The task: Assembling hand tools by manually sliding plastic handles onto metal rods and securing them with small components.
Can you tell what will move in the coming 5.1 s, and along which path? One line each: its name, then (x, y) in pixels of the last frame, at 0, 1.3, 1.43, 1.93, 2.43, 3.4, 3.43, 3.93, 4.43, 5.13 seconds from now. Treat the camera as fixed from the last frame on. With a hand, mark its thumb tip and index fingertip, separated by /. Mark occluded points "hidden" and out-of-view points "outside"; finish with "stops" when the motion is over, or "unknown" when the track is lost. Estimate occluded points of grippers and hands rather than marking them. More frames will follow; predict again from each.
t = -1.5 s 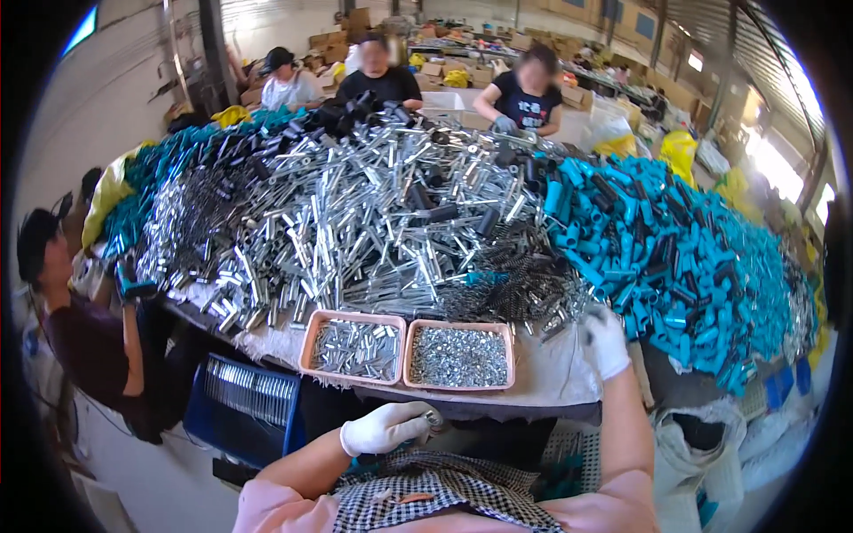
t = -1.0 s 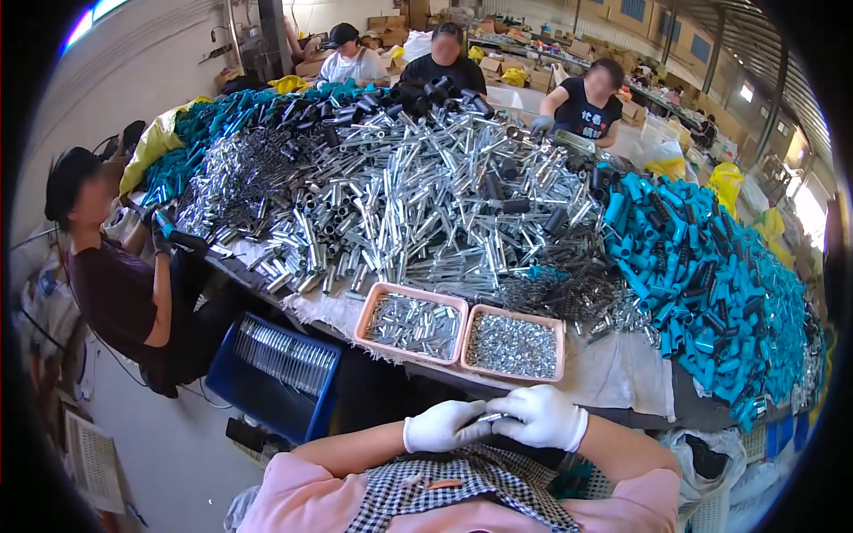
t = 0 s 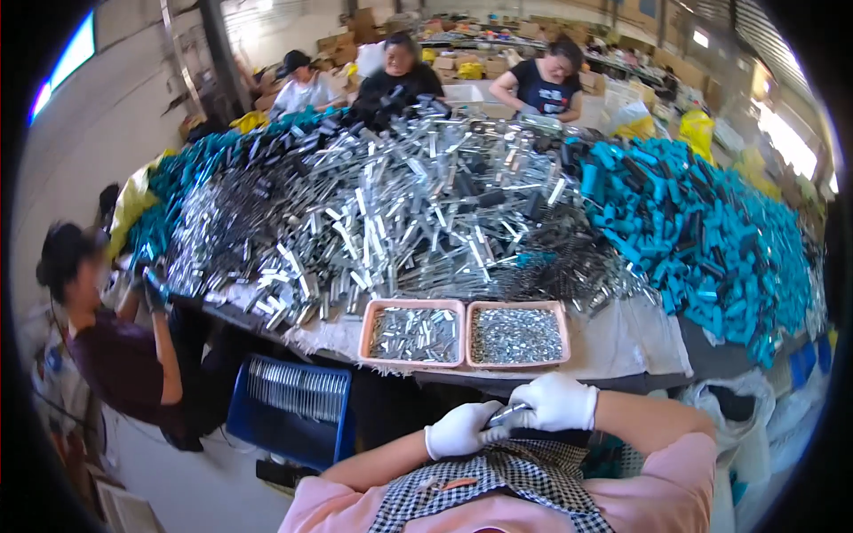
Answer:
teal and black tool with metal tip: (501, 418) (505, 425) (504, 427) (509, 426) (512, 423) (439, 385) (448, 379) (492, 411) (436, 395) (531, 431)
left hand: (509, 436)/(503, 416) (513, 443)/(504, 425) (515, 444)/(505, 427) (517, 443)/(506, 426) (517, 442)/(507, 425) (445, 378)/(448, 380) (452, 383)/(454, 380) (496, 427)/(489, 419) (361, 363)/(376, 365) (509, 409)/(518, 405)
right hand: (508, 423)/(516, 412) (512, 435)/(509, 416) (516, 428)/(523, 414) (514, 435)/(514, 417) (517, 431)/(526, 413) (487, 435)/(486, 364) (487, 428)/(487, 358) (506, 419)/(508, 398) (502, 441)/(474, 388) (507, 406)/(505, 406)

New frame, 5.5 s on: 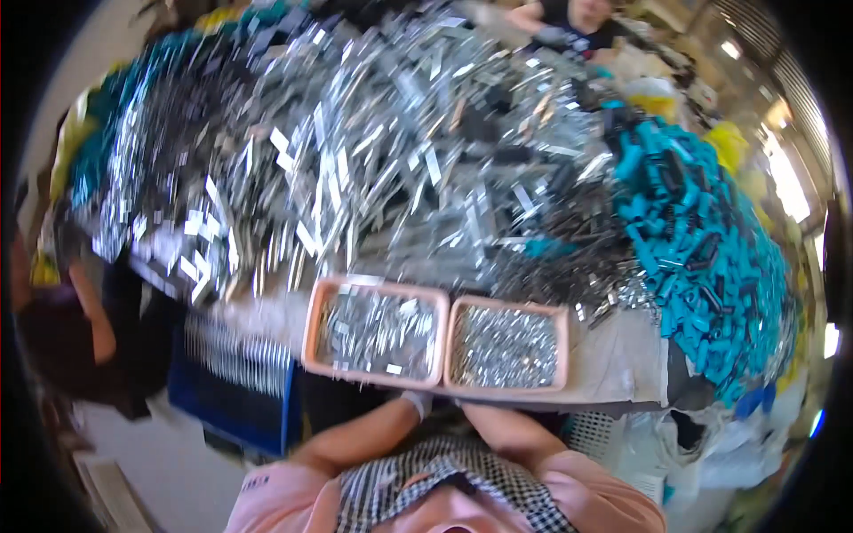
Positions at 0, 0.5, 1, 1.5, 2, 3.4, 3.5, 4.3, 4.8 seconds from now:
teal and black tool with metal tip: (485, 415) (468, 413) (448, 409) (530, 476) (520, 497) hidden hidden hidden hidden
steel plunger rod: hidden hidden hidden hidden hidden (491, 198) (490, 201) (527, 399) (498, 390)
left hand: (455, 380)/(460, 381) (441, 405)/(443, 401) (427, 383)/(437, 383) (518, 464)/(524, 450) (509, 361)/(511, 332) (445, 318)/(441, 302) (435, 300)/(430, 287) (412, 212)/(402, 203) (450, 335)/(451, 306)
right hand: (495, 308)/(487, 310) (465, 351)/(459, 352) (475, 441)/(453, 416) (524, 497)/(515, 480) (520, 486)/(521, 488) (487, 216)/(498, 216) (489, 218)/(499, 218) (559, 361)/(533, 362) (484, 405)/(483, 375)

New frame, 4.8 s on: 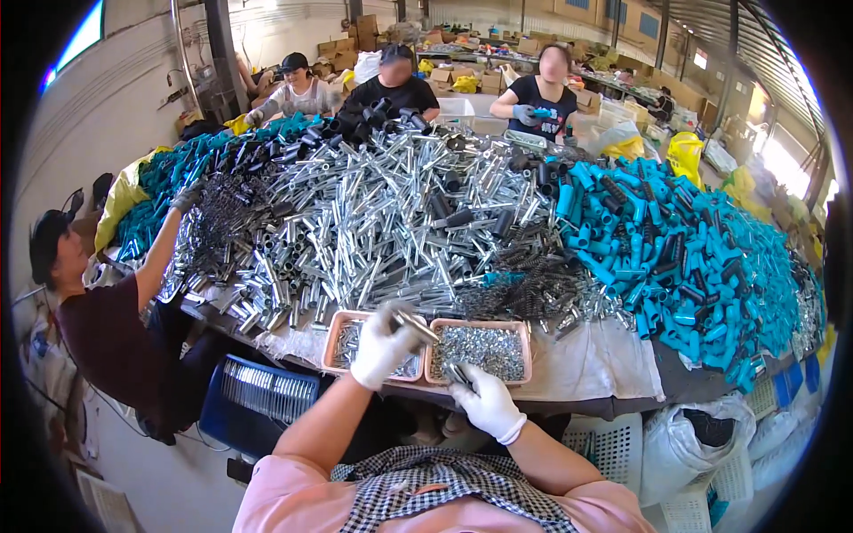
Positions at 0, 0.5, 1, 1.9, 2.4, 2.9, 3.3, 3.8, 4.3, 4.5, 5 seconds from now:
steel plunger rod: (461, 377) (482, 395) hidden hidden hidden hidden hidden hidden hidden hidden hidden
slotted steel tube: (416, 326) (470, 392) (492, 385) (549, 384) (512, 391) (519, 392) (501, 379) (480, 397) (479, 412) (470, 422) (445, 410)
dark coil spring: hidden hidden hidden hidden hidden (401, 304) (352, 264) (446, 397) hidden hidden hidden
left hand: (414, 329)/(414, 312) (472, 404)/(483, 386) (502, 402)/(496, 381) (541, 377)/(532, 375) (503, 330)/(484, 311) (396, 312)/(394, 299) (347, 255)/(348, 251) (445, 412)/(453, 385) (462, 423)/(457, 417) (458, 442)/(456, 417) (295, 390)/(287, 390)
right hand: (451, 388)/(449, 367) (456, 414)/(467, 365) (478, 405)/(490, 361) (547, 399)/(549, 378) (520, 405)/(522, 385) (519, 410)/(522, 391) (499, 393)/(501, 373) (492, 411)/(493, 392) (457, 433)/(456, 391) (456, 440)/(448, 420) (449, 426)/(448, 408)

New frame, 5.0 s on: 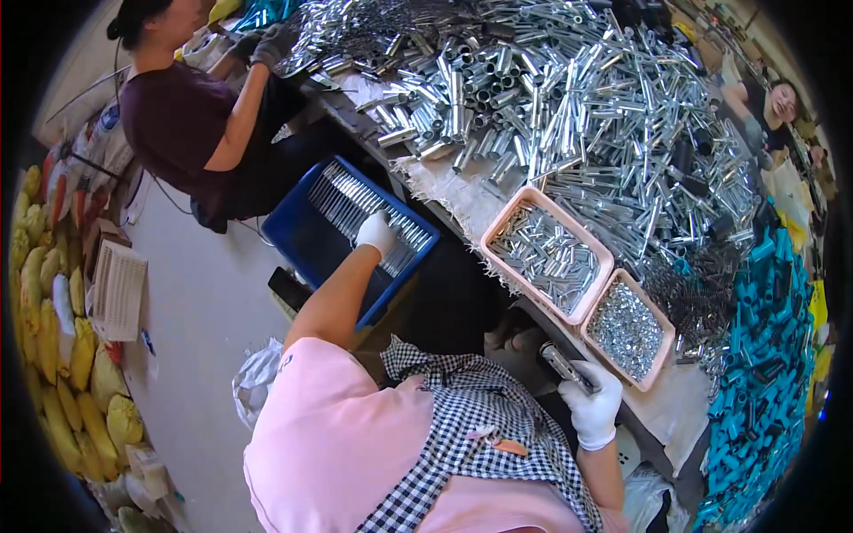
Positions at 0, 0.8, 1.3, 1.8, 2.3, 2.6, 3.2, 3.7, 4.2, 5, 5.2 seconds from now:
slotted steel tube: (566, 369) (567, 374) (582, 390) (577, 390) (613, 401) (655, 394) (671, 392) (658, 391) (614, 404) hidden hidden
long thin steel pin with head: (385, 217) (485, 291) (567, 348) (570, 368) hidden hidden hidden hidden hidden hidden hidden
teal plastic handle housing: hidden hidden hidden hidden hidden hidden (718, 343) (692, 308) (595, 364) stops
left hand: (400, 227)/(389, 222) (478, 250)/(477, 260) (568, 337)/(568, 339) (573, 365)/(575, 369) (615, 364)/(613, 363) (690, 372)/(678, 368) (717, 323)/(717, 320) (679, 313)/(678, 293) (571, 361)/(603, 343) (556, 279)/(562, 258) (561, 259)/(564, 250)
right hand: (560, 389)/(569, 368) (561, 389)/(578, 374) (574, 406)/(580, 390) (580, 410)/(572, 399) (599, 415)/(622, 400) (645, 407)/(654, 397) (660, 400)/(667, 392) (649, 401)/(657, 392) (601, 417)/(617, 395) (582, 384)/(593, 367) (584, 385)/(596, 372)

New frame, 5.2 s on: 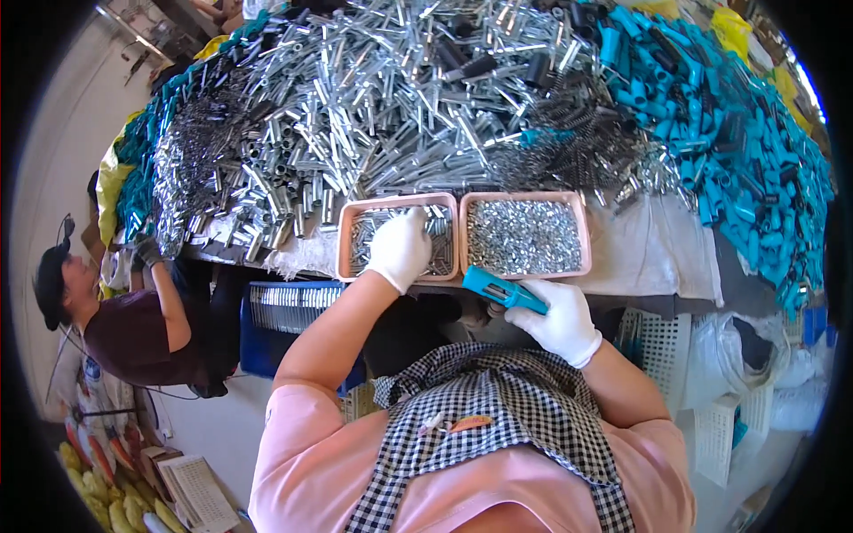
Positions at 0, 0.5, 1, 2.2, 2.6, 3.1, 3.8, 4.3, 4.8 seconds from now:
slotted steel tube: hidden hidden (542, 340) hidden hidden hidden hidden (564, 334) (556, 351)
teal plastic handle housing: (505, 292) (508, 316) (498, 331) (538, 281) (543, 298) (543, 301) (563, 262) (535, 277) (533, 308)
left hand: (420, 231)/(419, 222) (488, 314)/(483, 309) (484, 353)/(478, 310) (497, 223)/(500, 218) (525, 288)/(521, 274) (520, 309)/(531, 279) (490, 233)/(484, 231) (517, 276)/(509, 266) (517, 305)/(520, 293)
right hand: (508, 316)/(515, 296) (498, 334)/(506, 303) (521, 355)/(523, 308) (556, 319)/(561, 285) (546, 323)/(548, 284) (552, 322)/(540, 284) (577, 302)/(568, 259) (552, 297)/(531, 274) (546, 317)/(520, 287)

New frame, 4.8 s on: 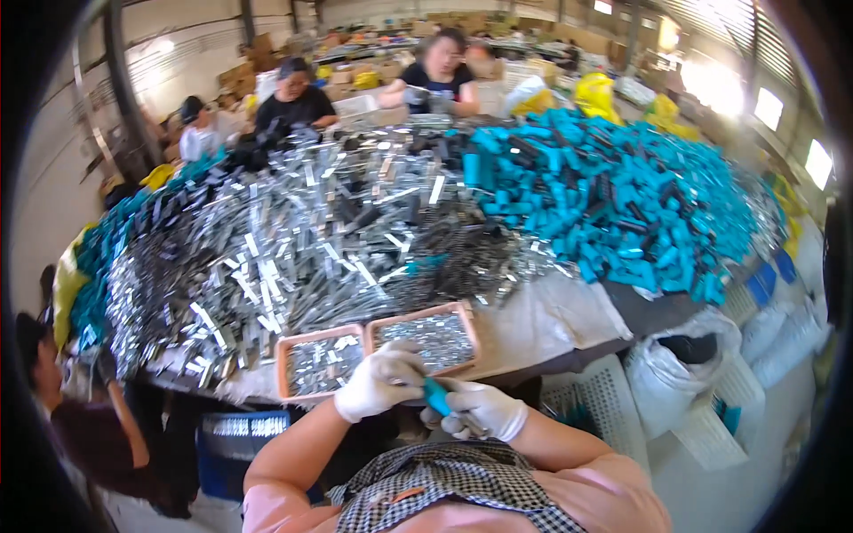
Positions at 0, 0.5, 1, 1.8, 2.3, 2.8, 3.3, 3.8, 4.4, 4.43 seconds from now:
slotted steel tube: (468, 424) hidden hidden (493, 400) (434, 442) (405, 456) hidden hidden hidden hidden
teal plastic handle housing: (436, 394) (439, 407) (438, 364) (456, 350) (404, 408) (399, 423) (412, 394) (429, 405) (413, 371) (411, 370)
black plastic sleeve: (415, 209) (415, 209) (415, 209) (396, 295) (390, 380) (395, 396) (418, 391) (433, 405) (413, 373) (411, 373)
left hand: (421, 395)/(421, 385) (420, 421)/(423, 397) (417, 366)/(413, 348) (386, 306)/(383, 273) (362, 360)/(386, 350) (396, 390)/(411, 398) (431, 412)/(421, 409) (440, 418)/(429, 397) (418, 384)/(405, 374) (420, 383)/(407, 372)
right hand: (447, 398)/(425, 383) (454, 426)/(431, 395) (446, 387)/(435, 348) (489, 365)/(458, 379) (416, 417)/(399, 408) (467, 375)/(460, 361) (515, 305)/(512, 296) (446, 408)/(432, 373) (590, 206)/(609, 209) (593, 211)/(611, 214)

